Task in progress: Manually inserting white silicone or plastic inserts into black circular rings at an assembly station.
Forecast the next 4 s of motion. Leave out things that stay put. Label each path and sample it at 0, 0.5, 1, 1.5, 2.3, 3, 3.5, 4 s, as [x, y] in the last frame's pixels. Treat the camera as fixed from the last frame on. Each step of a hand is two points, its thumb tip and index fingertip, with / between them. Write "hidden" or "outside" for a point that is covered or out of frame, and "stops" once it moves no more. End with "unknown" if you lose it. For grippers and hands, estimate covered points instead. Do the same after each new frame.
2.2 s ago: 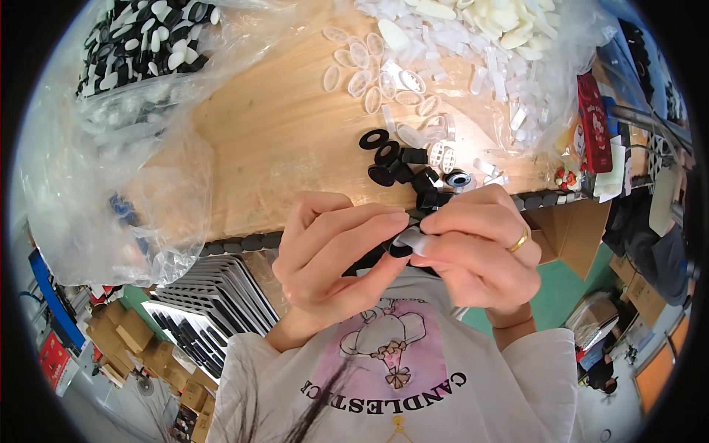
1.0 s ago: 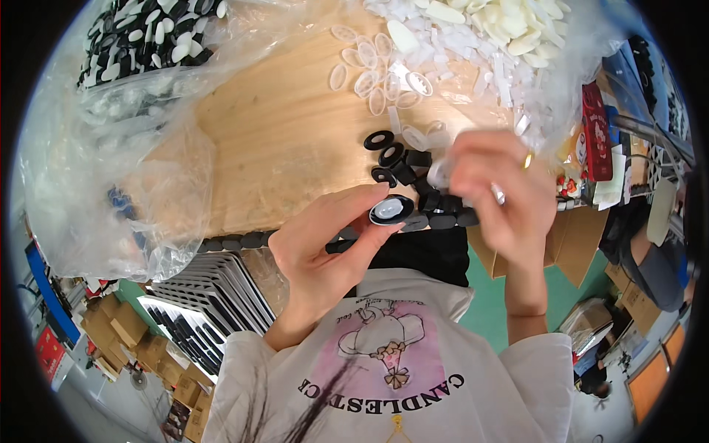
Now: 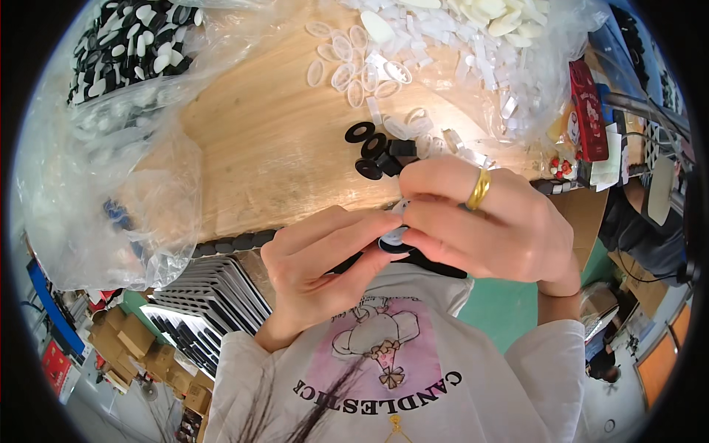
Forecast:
black oval ring: [395, 240] [390, 225] [401, 227] [397, 236] [390, 200] [400, 244] [380, 247] [396, 235]
white silicone tip: [388, 226] [387, 225] [386, 198] [370, 200] [371, 176] [395, 205] [388, 212] [403, 201]
translucent perforated oval cap: [395, 225] [434, 207] [401, 246] [386, 276] [390, 218] [402, 258] hidden hidden
left hand: [380, 248]/[388, 215] [377, 236]/[380, 203] [382, 253]/[388, 221] [375, 257]/[378, 232] [394, 235]/[381, 195] [367, 249]/[387, 242] [351, 244]/[369, 238] [341, 231]/[374, 223]
right hand: [423, 237]/[428, 213] [429, 236]/[437, 213] [405, 258]/[409, 249] [404, 250]/[411, 252] [414, 217]/[416, 208] [399, 254]/[420, 216] [401, 242]/[414, 214] [390, 252]/[410, 223]

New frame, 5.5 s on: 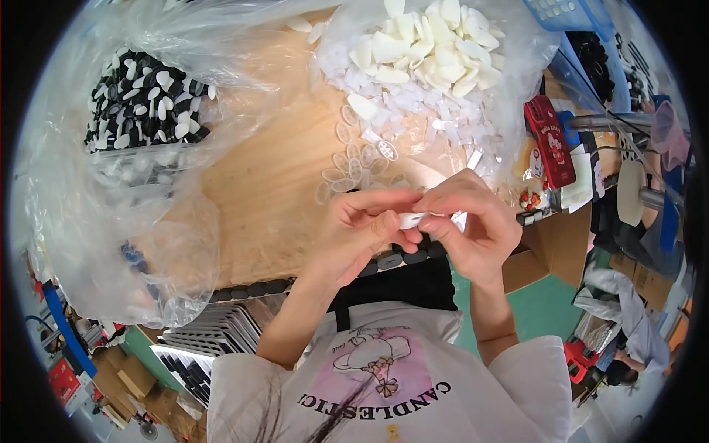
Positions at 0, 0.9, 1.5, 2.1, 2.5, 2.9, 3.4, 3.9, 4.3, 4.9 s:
black oval ring: [353, 198] [353, 198] [351, 211] [369, 247] [379, 243] [390, 242] [381, 254] [388, 279] [395, 289] [391, 299]
white silicone tip: [413, 220] [422, 219] [412, 211] [386, 244] [400, 234] [404, 232] [395, 250] [393, 278] [396, 289] [389, 300]
left hand: [388, 219]/[412, 191] [347, 212]/[342, 193] [355, 216]/[353, 205] [371, 252]/[368, 229] [376, 255]/[361, 236] [388, 256]/[373, 235] [379, 258]/[369, 250] [385, 278]/[379, 265] [380, 279]/[382, 270] [379, 286]/[380, 270]
right hand: [423, 219]/[433, 201] [430, 227]/[435, 215] [418, 215]/[424, 206] [396, 244]/[402, 239] [393, 250]/[401, 233] [400, 244]/[410, 229] [390, 267]/[446, 217] [392, 290]/[455, 270] [400, 304]/[464, 290] [395, 312]/[460, 302]

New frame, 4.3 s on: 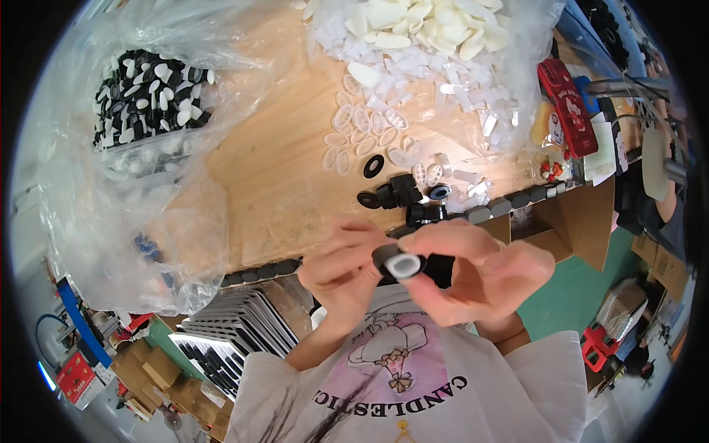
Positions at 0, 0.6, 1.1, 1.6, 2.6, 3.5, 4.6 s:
black oval ring: [397, 262] [391, 274] [392, 268] [383, 275] [396, 229] [405, 256] [402, 268]
white silicone tip: [403, 265] [395, 276] [393, 268] [389, 275] [396, 229] [405, 248] [401, 262]
small translucent plastic insert: hidden hidden hidden hidden hidden [421, 254] [403, 262]
left hand: [389, 255]/[390, 244] [387, 262]/[387, 243] [386, 267]/[391, 252] [373, 258]/[384, 235] [392, 243]/[384, 214] [398, 264]/[394, 237] [401, 270]/[394, 259]
right hand: [407, 280]/[477, 264] [401, 290]/[472, 278] [401, 288]/[473, 278] [395, 278]/[406, 275] [472, 176]/[483, 175] [433, 262]/[431, 259] [424, 269]/[421, 257]

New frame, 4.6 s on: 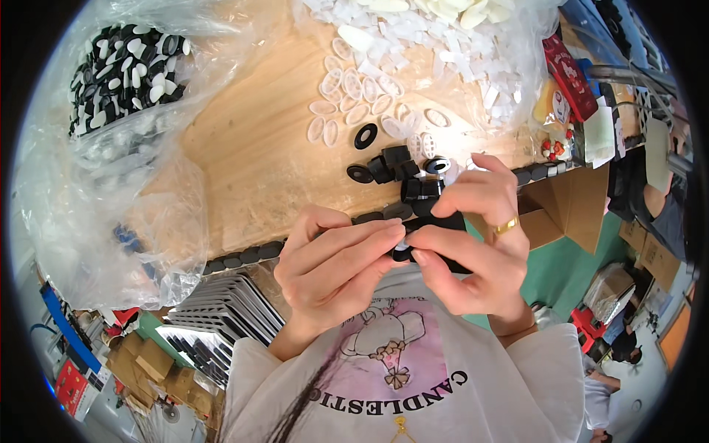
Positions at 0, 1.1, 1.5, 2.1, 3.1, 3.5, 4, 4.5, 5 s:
black oval ring: [401, 251] [398, 280] [403, 266] [383, 262] [365, 215] [378, 234] [372, 261] [160, 133] hidden
white silicone tip: [400, 245] [399, 273] [400, 263] hidden [365, 214] [366, 200] [371, 224] [154, 105] hidden
small translucent plastic insert: [402, 245] [403, 272] [401, 263] [384, 258] [366, 214] hidden hidden hidden hidden
translucent perforated oval cap: hidden hidden hidden hidden [381, 217] [381, 249] hidden hidden hidden
white silicone tip: [356, 38] [356, 38] [356, 38] [356, 38] [356, 38] [356, 38] [356, 38] [356, 38] [358, 93]
left hand: [399, 253]/[393, 242] [387, 275]/[383, 275] [398, 271]/[388, 256] [383, 269]/[382, 238] [357, 226]/[351, 197] [365, 247]/[367, 228] [354, 265]/[358, 266] [141, 157]/[131, 141] [352, 114]/[354, 70]
right hand: [425, 252]/[422, 239] [425, 280]/[414, 276] [434, 261]/[426, 257] [429, 266]/[400, 264] [403, 220]/[398, 213] [389, 252]/[394, 232] [385, 276]/[386, 235] [385, 98]/[389, 46] [379, 95]/[382, 66]

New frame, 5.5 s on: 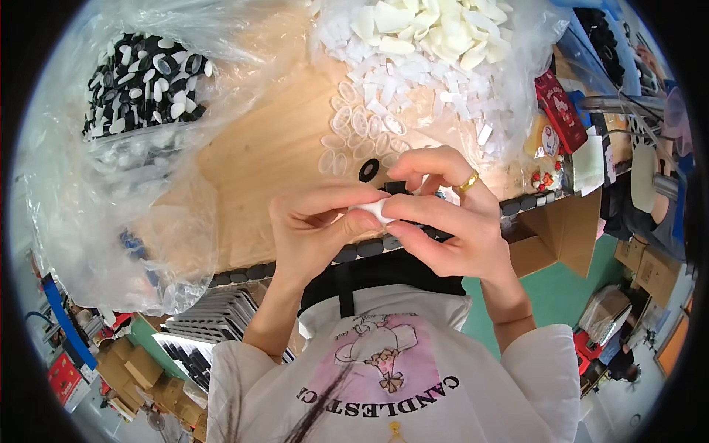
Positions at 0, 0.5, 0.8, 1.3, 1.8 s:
white silicone tip: [374, 210] [423, 189] [381, 243] [373, 259] [378, 248]
black oval ring: [362, 206] [362, 209] [354, 244] [352, 257] [360, 246]
left hand: [375, 219]/[378, 191] [360, 224]/[361, 201] [354, 259]/[347, 223] [355, 274]/[345, 235] [360, 263]/[341, 225]
right hand: [401, 223]/[388, 210] [431, 201]/[439, 191] [394, 254]/[404, 243] [386, 264]/[394, 260] [377, 266]/[386, 249]

